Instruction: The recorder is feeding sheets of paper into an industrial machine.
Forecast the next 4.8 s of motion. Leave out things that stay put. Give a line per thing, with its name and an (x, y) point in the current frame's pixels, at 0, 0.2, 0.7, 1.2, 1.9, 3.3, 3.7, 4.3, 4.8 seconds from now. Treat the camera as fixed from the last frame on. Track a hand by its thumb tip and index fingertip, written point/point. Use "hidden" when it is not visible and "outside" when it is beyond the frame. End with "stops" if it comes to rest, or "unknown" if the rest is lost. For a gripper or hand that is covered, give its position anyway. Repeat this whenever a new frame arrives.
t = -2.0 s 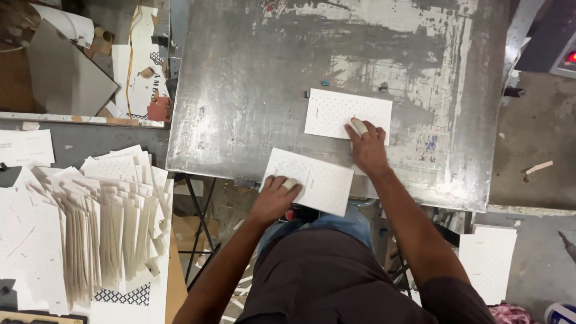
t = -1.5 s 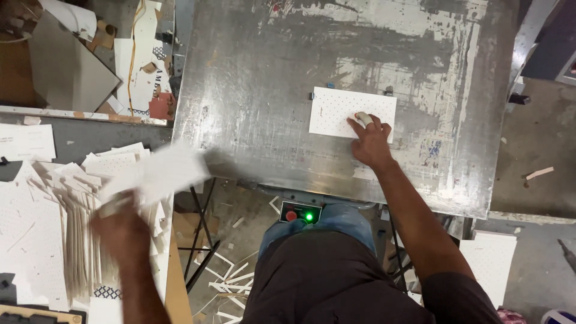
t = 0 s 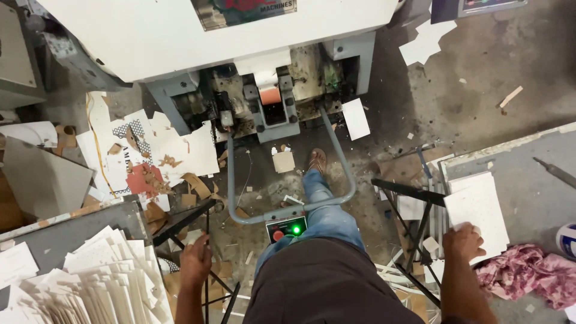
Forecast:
white patterned paper sheet: hidden hidden (258, 21) (281, 128) (221, 210) hidden hidden hidden hidden
white patterned paper sheet: (477, 216) (484, 211) (525, 193) (381, 88) (275, 125) hidden hidden (254, 6) (280, 119)
white patterned paper sheet: hidden hidden (476, 212) (476, 212) (476, 212) (476, 212) (477, 204) (506, 207) (380, 91)
left hand: (208, 247)/(207, 235) (210, 236)/(210, 222) (251, 185)/(261, 168) (301, 169)/(286, 140) (220, 231)/(227, 213) (140, 285)/(124, 270) (183, 243)/(181, 226) (239, 181)/(246, 166) (294, 160)/(279, 134)
right hand: (453, 230)/(463, 232) (474, 229)/(473, 237) (542, 212)/(533, 215) (406, 111)/(404, 103) (284, 145)/(276, 136) (417, 172)/(450, 159) (455, 220)/(462, 220) (506, 220)/(509, 222) (406, 119)/(401, 110)

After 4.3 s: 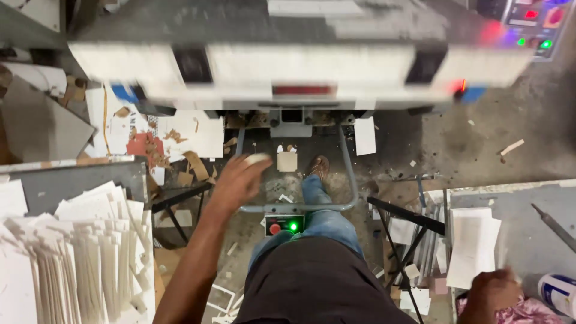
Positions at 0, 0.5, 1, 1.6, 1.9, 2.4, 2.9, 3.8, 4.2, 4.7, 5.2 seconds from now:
white patterned paper sheet: (315, 8) (309, 122) (282, 182) (200, 193) (38, 234) (7, 287) hidden hidden hidden hidden hidden
white patterned paper sheet: (504, 252) (412, 116) (308, 123) (306, 123) (304, 71) hidden hidden (302, 86) (299, 147) (274, 196) (148, 200)
white patterned paper sheet: (474, 249) (474, 249) (474, 249) (474, 249) (474, 249) (474, 249) (481, 242) (497, 147) (325, 115) (295, 113) (298, 116)
left hand: (259, 175)/(269, 161) (312, 165)/(302, 136) (269, 205)/(277, 190) (185, 212)/(190, 206) (33, 295)/(41, 281) (61, 320)/(33, 310) (90, 263)/(79, 251) (298, 134)/(300, 109) (304, 187)/(294, 157) (259, 217)/(266, 198) (125, 233)/(130, 217)
right hand: (501, 265)/(503, 267) (431, 148)/(427, 138) (319, 145)/(310, 134) (307, 147)/(305, 123) (306, 93)/(310, 68) (410, 174)/(432, 161) (463, 258)/(469, 264) (504, 186)/(499, 185) (348, 139)/(338, 126) (312, 138)/(303, 127) (303, 141)/(304, 116)

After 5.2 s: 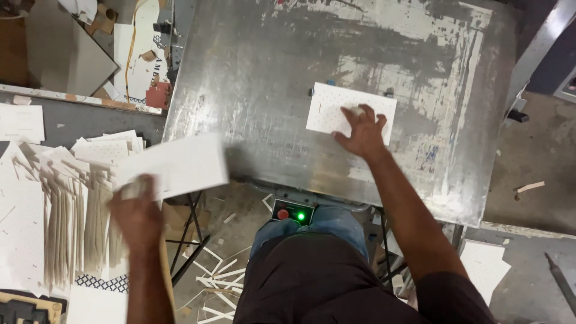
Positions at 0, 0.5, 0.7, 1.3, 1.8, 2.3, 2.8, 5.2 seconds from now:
white patterned paper sheet: (173, 167) (29, 233) (30, 223) hidden hidden hidden hidden hidden
white patterned paper sheet: (351, 113) hidden hidden hidden hidden (363, 112) (321, 168) hidden
white patterned paper sheet: (484, 276) (484, 276) (484, 276) (515, 268) (526, 291) (545, 150) (354, 105) hidden
left hand: (144, 196)/(151, 180) (71, 272)/(70, 266) (63, 268)/(45, 257) (135, 199)/(131, 188) (232, 161)/(238, 147) (347, 150)/(348, 121) (299, 195)/(308, 179) (212, 153)/(217, 141)
right hand: (338, 135)/(345, 108) (473, 141)/(496, 127) (461, 211)/(494, 209) (480, 278)/(477, 285) (504, 286)/(504, 286) (512, 188)/(518, 178) (352, 142)/(346, 128) unknown

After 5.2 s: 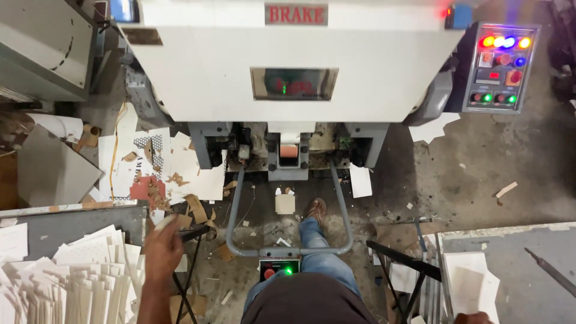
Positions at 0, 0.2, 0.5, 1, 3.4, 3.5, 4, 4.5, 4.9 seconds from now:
white patterned paper sheet: hidden hidden (299, 119) (285, 203) hidden hidden outside stops
white patterned paper sheet: hidden (507, 296) (499, 189) (303, 166) hidden hidden (313, 124) (292, 210) (247, 226)
white patterned paper sheet: hidden (465, 286) (465, 286) (465, 286) (500, 298) (511, 292) (498, 178) (311, 166) (301, 162)
left hand: (175, 234)/(178, 221) (221, 201)/(228, 188) (297, 167)/(304, 151) (295, 244)/(287, 212) (194, 245)/(193, 229) (213, 218)/(212, 201) (316, 162)/(317, 139) (286, 236)/(292, 218) (238, 243)/(248, 226)

